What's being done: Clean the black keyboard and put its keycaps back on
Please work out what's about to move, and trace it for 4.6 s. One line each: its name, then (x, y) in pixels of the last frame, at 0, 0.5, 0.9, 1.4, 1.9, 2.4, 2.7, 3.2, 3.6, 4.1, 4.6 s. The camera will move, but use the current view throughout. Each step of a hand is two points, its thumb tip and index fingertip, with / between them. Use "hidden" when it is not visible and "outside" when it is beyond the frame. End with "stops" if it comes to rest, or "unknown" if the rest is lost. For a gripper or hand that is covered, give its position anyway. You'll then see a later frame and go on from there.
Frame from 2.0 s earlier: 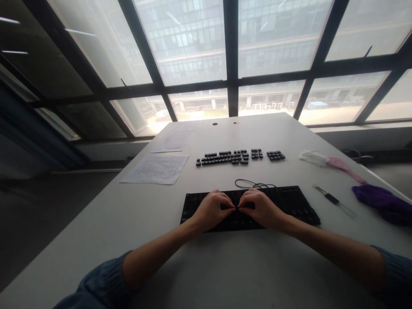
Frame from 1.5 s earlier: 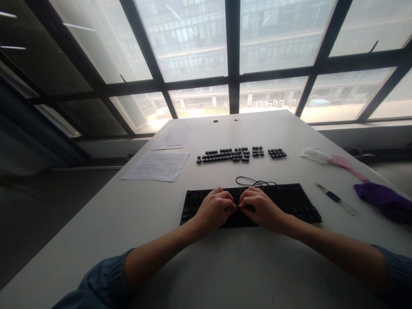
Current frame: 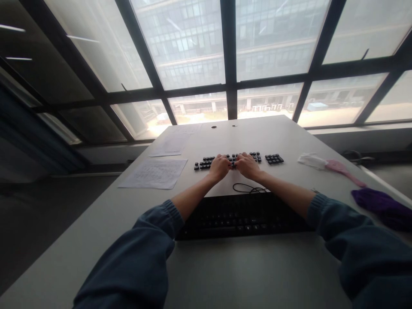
small black keycap: (230, 167) (232, 169) (242, 208) (244, 214) (245, 216) hidden hidden hidden hidden hidden hidden
small black keycap: (234, 167) (237, 170) (247, 209) (247, 214) (248, 216) hidden hidden hidden hidden hidden hidden
wide black keycap: (243, 166) (243, 166) (243, 166) (243, 166) (243, 166) (243, 166) (242, 166) (245, 169) (255, 211) stops
left hand: (232, 167)/(232, 166) (233, 171)/(233, 170) (242, 210)/(244, 209) (244, 216)/(246, 216) (247, 218)/(246, 221) (246, 218)/(244, 223) (245, 216)/(246, 217) (244, 220)/(243, 222) (245, 220)/(248, 216) (248, 218)/(251, 213) (252, 220)/(257, 211)
right hand: (236, 166)/(236, 169) (238, 171)/(238, 173) (249, 208)/(248, 209) (249, 215)/(249, 218) (250, 218)/(250, 220) (249, 216)/(250, 219) (244, 169)/(243, 169) (247, 170)/(246, 172) (261, 212)/(257, 213) (259, 213)/(256, 217) (260, 213)/(257, 218)

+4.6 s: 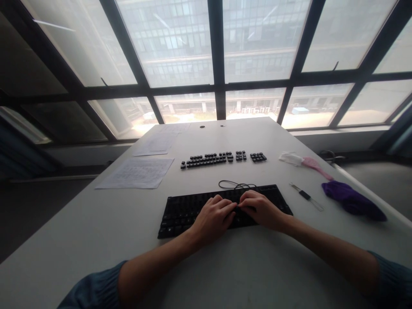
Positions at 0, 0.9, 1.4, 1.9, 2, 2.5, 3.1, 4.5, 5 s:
small black keycap: hidden hidden hidden hidden hidden hidden hidden (273, 190) (273, 199)
left hand: (234, 214)/(239, 205) (235, 215)/(241, 207) (236, 216)/(240, 209) (234, 213)/(238, 203) (233, 212)/(238, 202) (234, 214)/(239, 202) (239, 177)/(242, 173) (267, 195)/(267, 194) (269, 202)/(270, 204)
right hand: (242, 207)/(240, 211) (243, 208)/(241, 214) (246, 211)/(243, 211) (247, 204)/(246, 208) (248, 203)/(245, 206) (247, 204)/(245, 207) (270, 164)/(267, 163) (276, 191)/(274, 191) (277, 202)/(275, 205)

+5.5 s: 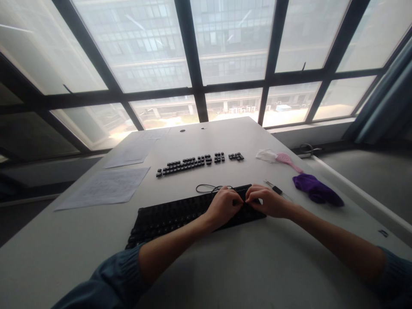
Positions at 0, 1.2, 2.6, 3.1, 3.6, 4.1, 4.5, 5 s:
small black keycap: hidden (237, 165) (253, 199) hidden hidden hidden hidden hidden
long black keycap: hidden (248, 166) (259, 191) (257, 194) stops
left hand: (242, 204)/(245, 206) (238, 169)/(238, 167) (252, 200)/(254, 200) (252, 201)/(254, 205) (253, 201)/(254, 204) (254, 203)/(254, 209) stops
right hand: (250, 204)/(248, 207) (248, 169)/(246, 168) (260, 196)/(254, 187) (258, 200)/(252, 192) (257, 200)/(251, 193) (256, 197)/(251, 197) (254, 197)/(254, 193) (254, 196)/(255, 193)

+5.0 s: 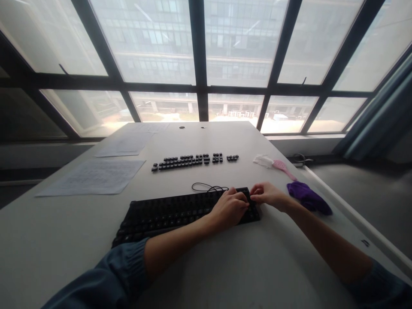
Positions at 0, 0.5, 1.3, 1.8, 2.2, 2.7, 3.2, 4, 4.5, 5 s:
medium-width black keycap: (154, 169) (154, 169) (154, 169) (154, 169) (154, 169) (154, 173) (126, 193) (126, 222) (128, 223) hidden
small black keycap: hidden hidden hidden hidden hidden (159, 172) (147, 193) (135, 222) stops
left hand: (250, 207)/(251, 210) (250, 208)/(250, 211) (244, 198)/(249, 194) (153, 180)/(157, 176) (143, 176)/(144, 172) (154, 172)/(156, 170) (125, 195)/(128, 191) (124, 225)/(128, 224) (118, 228)/(133, 224) (114, 229)/(132, 224)
right hand: (250, 200)/(250, 196) (249, 200)/(251, 198) (248, 198)/(252, 196) (241, 184)/(242, 185) (181, 171)/(181, 172) (159, 171)/(160, 173) (147, 193)/(147, 193) (137, 221)/(134, 224) (138, 221)/(135, 225) (135, 223)/(136, 230)

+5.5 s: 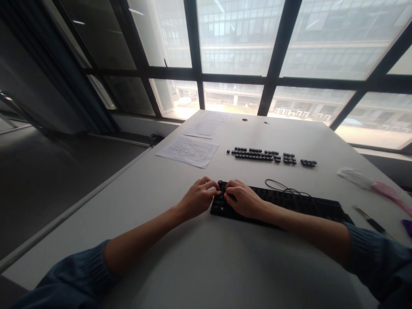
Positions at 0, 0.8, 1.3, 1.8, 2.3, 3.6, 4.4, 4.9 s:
small black keycap: hidden (236, 157) (236, 156) (233, 190) (233, 194) hidden hidden hidden
small black keycap: hidden (240, 157) (239, 156) (237, 192) (236, 194) hidden hidden hidden
small black keycap: hidden hidden hidden hidden hidden (244, 157) (243, 184) (242, 195)
small black keycap: hidden hidden hidden hidden hidden (248, 158) (246, 184) (245, 196)
left hand: (213, 193)/(222, 196) (234, 156)/(236, 155) (235, 155)/(237, 155) (232, 190)/(234, 189) (232, 195)/(234, 197) (242, 157)/(243, 156) (242, 184)/(243, 184) (241, 196)/(244, 196)
right hand: (225, 195)/(227, 202) (245, 156)/(244, 157) (241, 156)/(239, 158) (240, 193)/(238, 192) (239, 196)/(237, 197) (250, 157)/(248, 158) (248, 184)/(247, 184) (248, 198)/(246, 198)

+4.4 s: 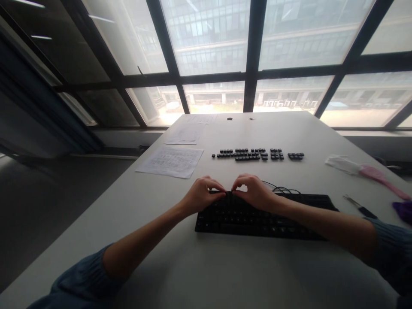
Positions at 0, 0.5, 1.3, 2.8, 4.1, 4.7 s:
small black keycap: (227, 193) (228, 205) (230, 209) hidden hidden hidden
small black keycap: (231, 192) (232, 206) (233, 209) hidden hidden hidden
small black keycap: hidden hidden hidden (237, 160) (240, 206) (242, 207)
small black keycap: hidden hidden hidden (240, 161) (244, 206) (245, 208)
left hand: (226, 194)/(228, 193) (227, 207)/(231, 206) (230, 210)/(229, 213) (237, 161)/(237, 160) (240, 207)/(243, 209) (242, 208)/(241, 212)
right hand: (234, 191)/(233, 192) (235, 207)/(233, 208) (233, 209)/(235, 213) (241, 162)/(240, 164) (247, 206)/(245, 210) (247, 210)/(248, 215)

